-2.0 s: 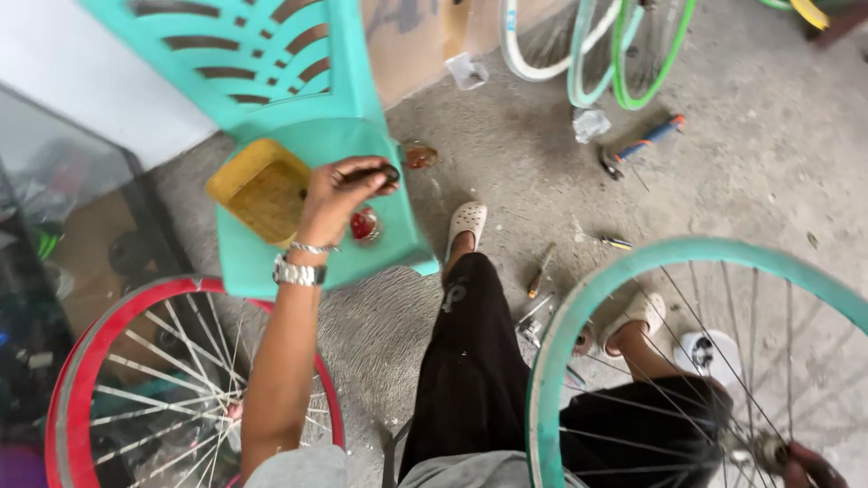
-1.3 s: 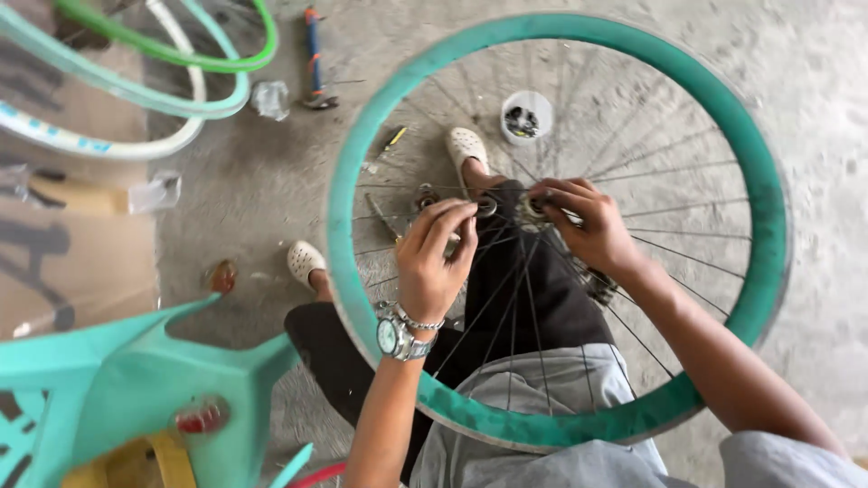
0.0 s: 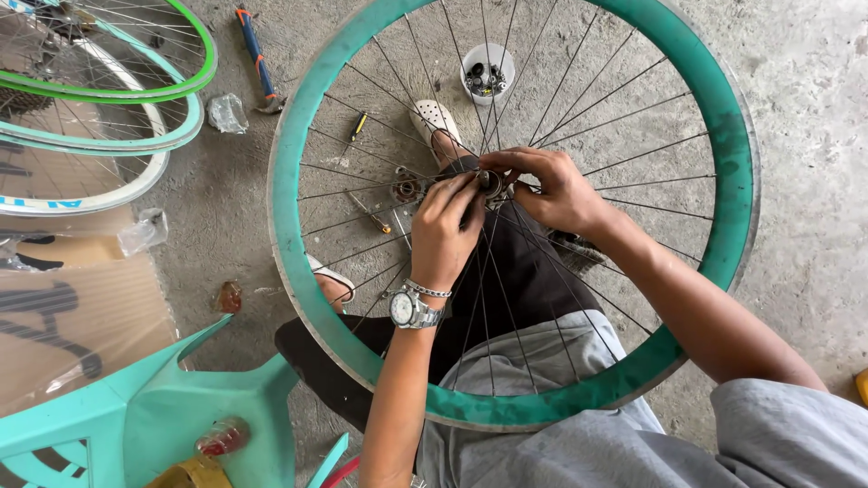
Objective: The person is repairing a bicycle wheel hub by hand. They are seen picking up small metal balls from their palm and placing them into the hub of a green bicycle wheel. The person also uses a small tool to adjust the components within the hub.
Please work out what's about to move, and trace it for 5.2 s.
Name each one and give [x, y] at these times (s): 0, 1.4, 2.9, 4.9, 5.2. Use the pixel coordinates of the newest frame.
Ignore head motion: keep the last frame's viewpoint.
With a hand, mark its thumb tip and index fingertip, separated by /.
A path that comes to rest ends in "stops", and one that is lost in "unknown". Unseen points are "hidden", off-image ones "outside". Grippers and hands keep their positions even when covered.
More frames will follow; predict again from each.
teal bicycle wheel: [510, 201] [509, 199] hidden [404, 173] [478, 183]
left hand: [482, 196]/[480, 180] [483, 203]/[490, 186] [215, 445]/[210, 443] [213, 442]/[209, 444] [218, 407]/[226, 406]
right hand: [518, 189]/[483, 160] [503, 175]/[479, 159] unknown

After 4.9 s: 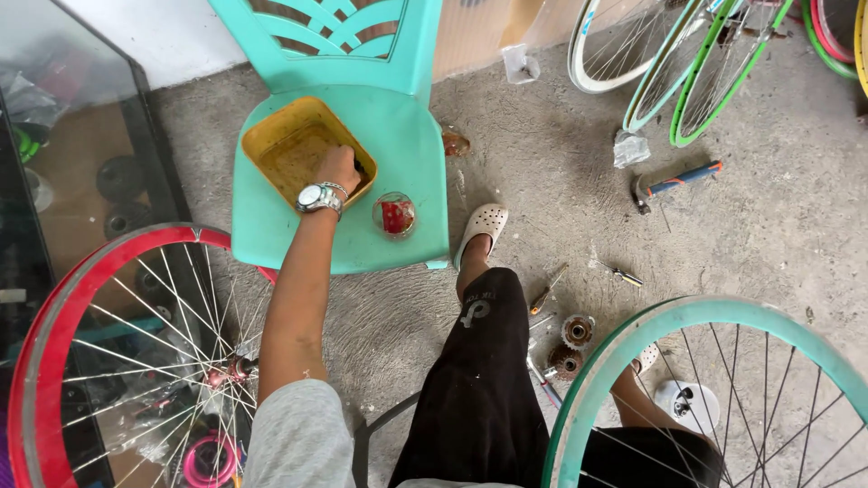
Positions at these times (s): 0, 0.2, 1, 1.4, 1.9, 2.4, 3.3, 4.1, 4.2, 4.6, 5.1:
teal bicycle wheel: [719, 427] outside outside outside outside outside outside outside stops
handful of small dark hub nuts: hidden hidden hidden [791, 477] outside outside outside outside stops
left hand: [356, 172]/[351, 167] [410, 189]/[405, 193] [439, 180]/[438, 181] [789, 455]/[801, 477] [783, 470]/outside outside [753, 477]/outside outside outside outside outside
right hand: [765, 473]/[776, 464] outside outside outside outside outside outside outside outside outside outside

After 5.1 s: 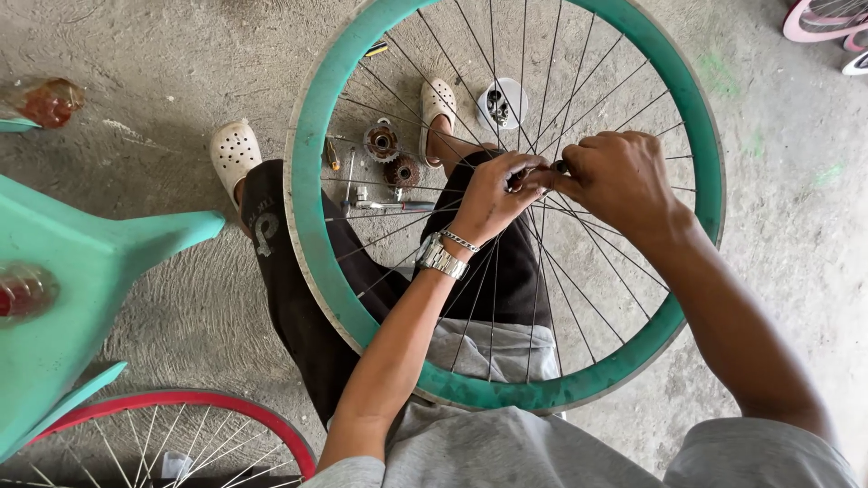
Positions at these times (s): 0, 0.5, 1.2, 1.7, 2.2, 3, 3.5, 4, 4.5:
teal bicycle wheel: [507, 187] [512, 186] [519, 194] [512, 188] [523, 189] [526, 180] [508, 167] [516, 167] [518, 171]
left hand: [547, 182]/[547, 164] [548, 180]/[552, 163] [533, 183]/[527, 169] [513, 185]/[517, 164] [526, 187]/[526, 170] [515, 181]/[506, 172] [477, 184]/[484, 179] [508, 182]/[498, 178] [502, 176]/[502, 167]
right hand: [539, 182]/[578, 178] [543, 164]/[576, 169] [554, 187]/[542, 168] [534, 180]/[532, 164] [540, 177]/[542, 180] [590, 90]/[543, 63] [575, 136]/[546, 96] [649, 156]/[613, 127] [601, 134]/[564, 91]

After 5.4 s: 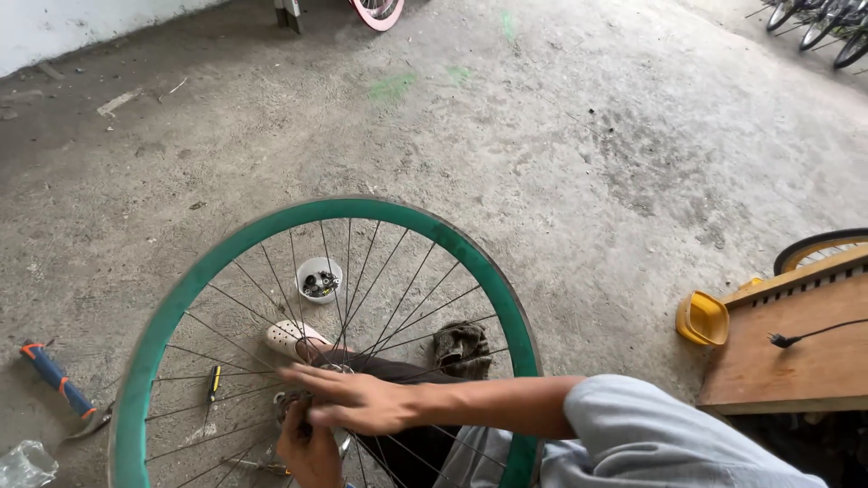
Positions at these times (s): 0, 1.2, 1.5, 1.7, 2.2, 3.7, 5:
right hand: [317, 409]/[285, 374] [264, 307]/[231, 303] [302, 398]/[270, 364] [352, 401]/[316, 367] [266, 377]/[239, 357] [257, 313]/[223, 320] [316, 417]/[293, 365]

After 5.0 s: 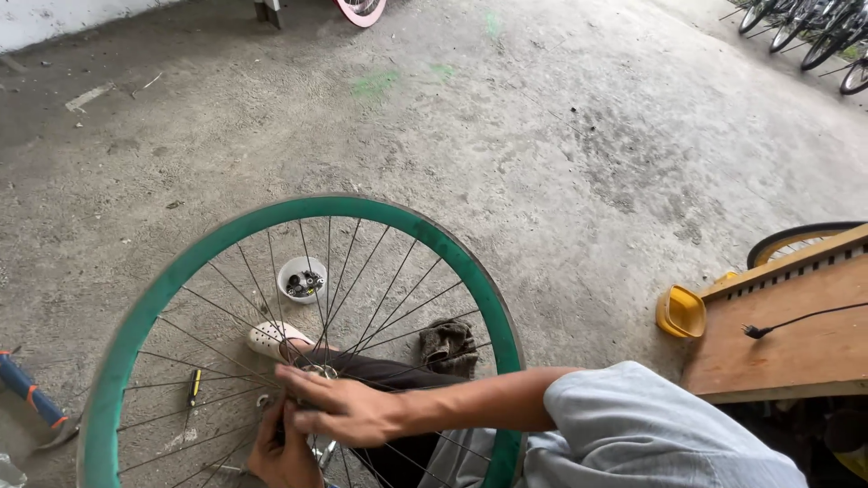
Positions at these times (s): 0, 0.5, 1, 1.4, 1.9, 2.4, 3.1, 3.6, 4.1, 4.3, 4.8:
right hand: [299, 422]/[276, 370] [227, 325]/[195, 327] [304, 417]/[278, 374] [259, 310]/[226, 302] [300, 421]/[273, 377] [240, 320]/[203, 316] [329, 350]/[295, 329] [284, 393]/[255, 359] [253, 310]/[216, 302] [254, 343]/[210, 339] [310, 332]/[276, 329]

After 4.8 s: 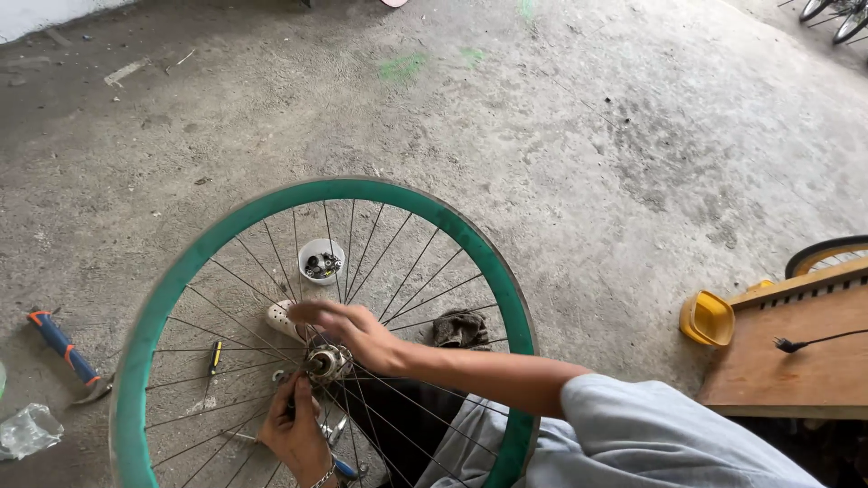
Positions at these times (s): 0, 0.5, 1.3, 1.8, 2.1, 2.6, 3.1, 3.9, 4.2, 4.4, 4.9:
left hand: [301, 381]/[300, 371] [296, 387]/[302, 385] [300, 388]/[300, 376] [301, 381]/[303, 372] [305, 383]/[302, 373] [304, 382]/[302, 371] [303, 387]/[306, 381] [267, 404]/[287, 389] stops
right hand: [321, 317]/[289, 311] [282, 370]/[246, 353] [272, 338]/[231, 341] [269, 288]/[228, 301] [276, 320]/[233, 336] [272, 291]/[227, 300] [292, 394]/[263, 365] [309, 362]/[280, 359] [308, 302]/[266, 307] [248, 314]/[204, 331] [322, 361]/[297, 333]

